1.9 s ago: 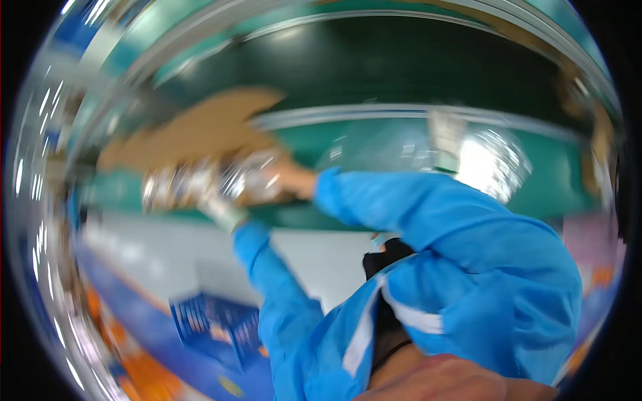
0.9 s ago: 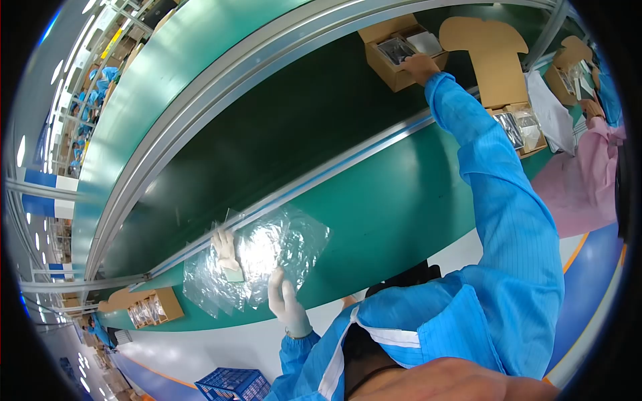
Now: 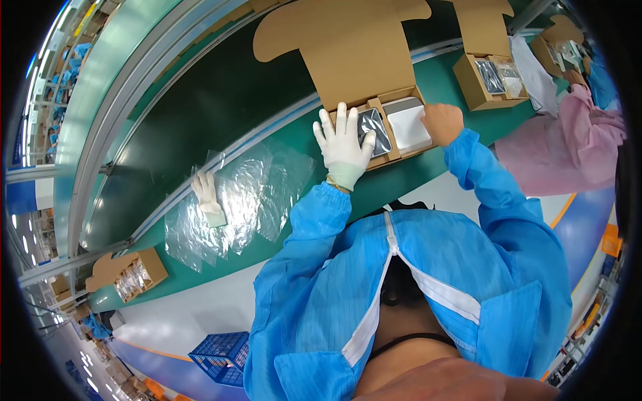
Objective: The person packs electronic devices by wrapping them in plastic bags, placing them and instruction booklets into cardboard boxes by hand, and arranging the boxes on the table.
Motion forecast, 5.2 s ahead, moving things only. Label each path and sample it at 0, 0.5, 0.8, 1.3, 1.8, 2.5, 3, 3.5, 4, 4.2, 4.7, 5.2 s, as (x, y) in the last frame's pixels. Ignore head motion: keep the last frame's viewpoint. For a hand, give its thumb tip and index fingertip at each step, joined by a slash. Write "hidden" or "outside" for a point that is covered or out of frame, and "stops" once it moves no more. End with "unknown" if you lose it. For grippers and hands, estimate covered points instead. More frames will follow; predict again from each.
white and grey device: (407, 124) (408, 121) (373, 187) (354, 198) (363, 213) (303, 202) (303, 194) (322, 191) stops
clear plastic bag: (284, 185) (284, 185) (284, 185) (285, 183) (294, 195) (287, 199) (292, 211) (282, 205) stops
stack of white instruction booklets: hidden hidden hidden hidden hidden hidden hidden hidden hidden hidden (595, 82) (576, 62)
left hand: (371, 134)/(353, 110) (367, 137)/(354, 106) (337, 189)/(346, 155) (310, 221)/(288, 202) (314, 215)/(307, 210) (291, 208)/(293, 206) (282, 208)/(280, 200) (285, 238)/(271, 224) (503, 221)/(498, 219) (488, 196)/(482, 196) (532, 191)/(527, 192) (556, 212)/(553, 216)
right hand: (425, 117)/(431, 117) (439, 106)/(450, 111) (381, 217)/(392, 142) (357, 227)/(363, 160) (373, 241)/(371, 185) (320, 220)/(298, 189) (322, 219)/(298, 187) (543, 192)/(544, 186) (598, 222)/(597, 219) (602, 195)/(600, 193) (592, 96)/(593, 99) (573, 62)/(575, 61)

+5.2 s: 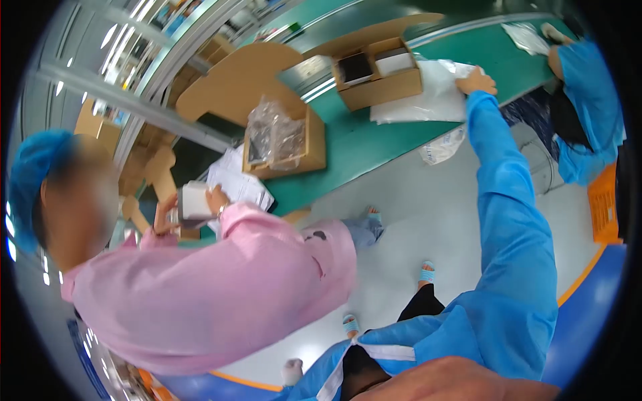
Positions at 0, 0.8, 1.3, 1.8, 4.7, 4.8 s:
stack of white instruction booklets: (463, 72) (198, 374) (160, 330) (143, 306) hidden hidden
left hand: (294, 359)/(295, 361) (191, 378)/(193, 368) (151, 341)/(150, 336) (133, 316)/(133, 312) (131, 292)/(133, 289) (124, 290)/(125, 287)
right hand: (459, 80)/(480, 70) (210, 385)/(184, 370) (149, 335)/(150, 333) (130, 308)/(131, 308) (95, 264)/(94, 262) (109, 273)/(109, 272)

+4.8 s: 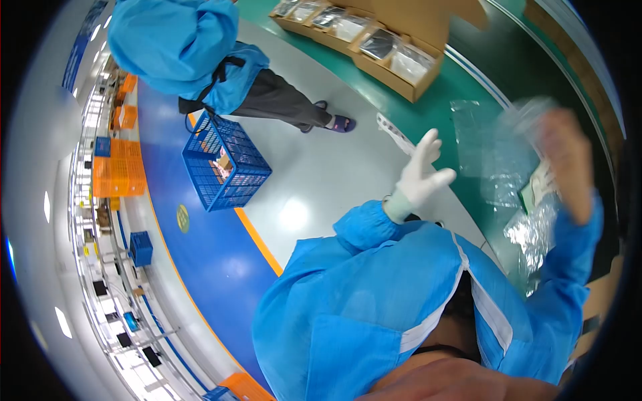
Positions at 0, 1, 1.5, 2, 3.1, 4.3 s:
left hand: (446, 174)/(433, 139) (348, 122)/(362, 118) (310, 91)/(310, 104) (288, 93)/(290, 98) (279, 21)/(290, 10) (294, 77)/(297, 84)
right hand: (558, 134)/(554, 120) (357, 150)/(349, 136) (278, 11)/(279, 12) (258, 22)/(257, 16) (282, 6)/(282, 5) (289, 24)/(290, 22)

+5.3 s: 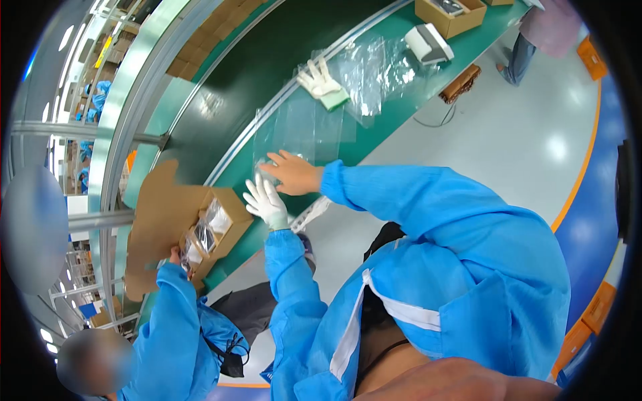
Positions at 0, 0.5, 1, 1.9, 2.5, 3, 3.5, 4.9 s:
white and grey device: (428, 44) (422, 35) (422, 41) (431, 10) (415, 32) (422, 34) (425, 27) (417, 38)
clear plastic bag: (401, 68) (401, 68) (413, 66) (399, 69) (395, 67) (395, 62) (398, 69) (384, 33)
crumpled clear plastic bag: (267, 172) (261, 156) stops
left hand: (276, 190)/(263, 180) (319, 112)/(307, 101) (421, 61)/(416, 58) (416, 54)/(417, 58) (395, 53)/(395, 58) (409, 53)/(390, 57) (397, 52)/(395, 56) (428, 23)/(425, 31)
right hand: (281, 184)/(266, 162) (418, 55)/(414, 46) (440, 48)/(410, 21) (447, 18)/outside (432, 38)/(411, 14) (427, 65)/(410, 57) (438, 32)/(418, 5) (410, 21)/(402, 24)

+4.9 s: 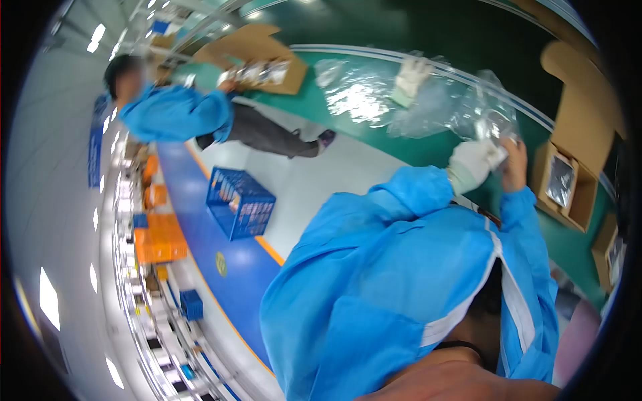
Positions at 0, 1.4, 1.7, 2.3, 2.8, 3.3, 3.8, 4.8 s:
white and grey device: (499, 152) (481, 119) (466, 162) (475, 148) (487, 190) (504, 202) (560, 224) (579, 202)
clear plastic bag: (492, 115) (498, 126) (481, 159) (489, 139) (494, 170) (508, 199) (561, 223) (580, 202)
left hand: (499, 157)/(491, 156) (524, 182)/(523, 173) (457, 140)/(470, 109) (456, 152)/(484, 126) (496, 159)/(505, 162) (505, 189)/(521, 174) (571, 190)/(567, 175) (573, 208)/(590, 186)
right hand: (504, 137)/(505, 131) (484, 138)/(493, 103) (481, 179)/(463, 125) (541, 167)/(546, 133) (496, 151)/(498, 137) (521, 181)/(521, 177) (567, 223)/(568, 218) (603, 225)/(599, 214)

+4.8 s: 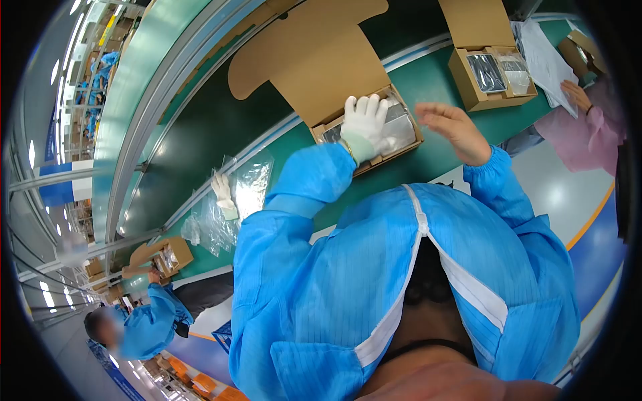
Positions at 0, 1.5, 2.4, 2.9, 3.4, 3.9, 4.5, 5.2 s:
open cardboard box with devices: (369, 132) (335, 142) stops
white and grey device: (394, 125) (370, 132) stops
clear plastic bag: (394, 125) (370, 132) stops
clear plastic bag: (253, 185) (253, 185) (253, 185) (253, 185) (253, 185) (253, 185) (253, 185) (265, 181)
left hand: (390, 142)/(385, 102) (227, 255)/(221, 249) (212, 294)/(215, 289) (202, 279)/(203, 271) (201, 271)/(202, 263) (212, 272)/(214, 263) (268, 260)/(267, 244) (259, 220)/(253, 204)
right hand: (423, 118)/(413, 111) (205, 243)/(199, 236) (193, 253)/(178, 246) (183, 257)/(173, 251) (195, 265)/(188, 260) (222, 277)/(214, 271) (301, 288)/(296, 280) (307, 243)/(298, 233)

